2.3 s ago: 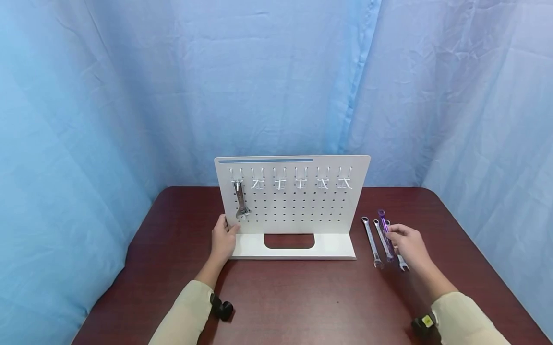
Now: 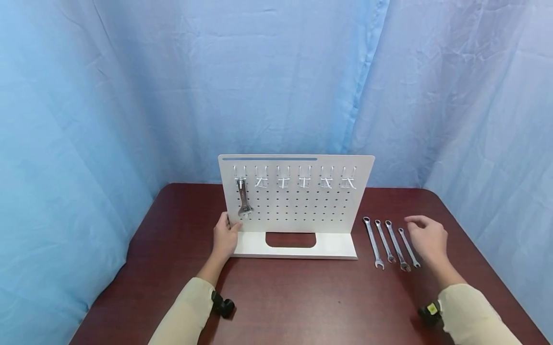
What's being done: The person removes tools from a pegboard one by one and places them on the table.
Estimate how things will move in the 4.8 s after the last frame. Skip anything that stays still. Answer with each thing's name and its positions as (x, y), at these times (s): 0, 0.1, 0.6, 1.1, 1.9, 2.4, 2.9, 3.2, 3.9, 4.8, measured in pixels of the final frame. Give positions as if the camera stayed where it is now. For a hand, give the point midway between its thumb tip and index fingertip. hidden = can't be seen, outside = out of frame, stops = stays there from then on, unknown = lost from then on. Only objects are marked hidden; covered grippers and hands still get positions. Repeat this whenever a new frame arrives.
silver adjustable wrench: (244, 198) (244, 198) (244, 198) (244, 198) (244, 198) (242, 200) (243, 203) (243, 206) (242, 211) (305, 237)
right hand: (411, 220) (401, 217) (341, 216) (292, 213) (255, 198) (244, 204) (247, 207) (247, 210) (248, 217) (306, 239)

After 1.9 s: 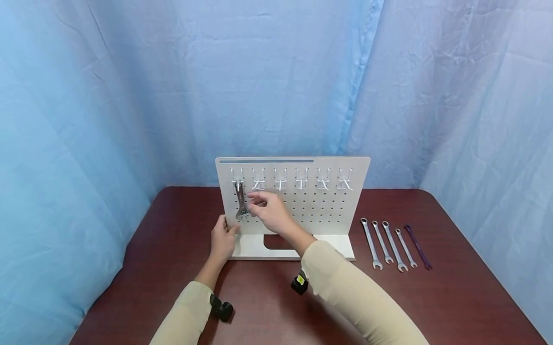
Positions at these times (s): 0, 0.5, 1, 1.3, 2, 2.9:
silver adjustable wrench: (241, 201) (239, 202) (240, 206) (240, 209) (239, 214) (303, 239)
right hand: (252, 200) (242, 206) (244, 210) (244, 213) (245, 220) (304, 241)

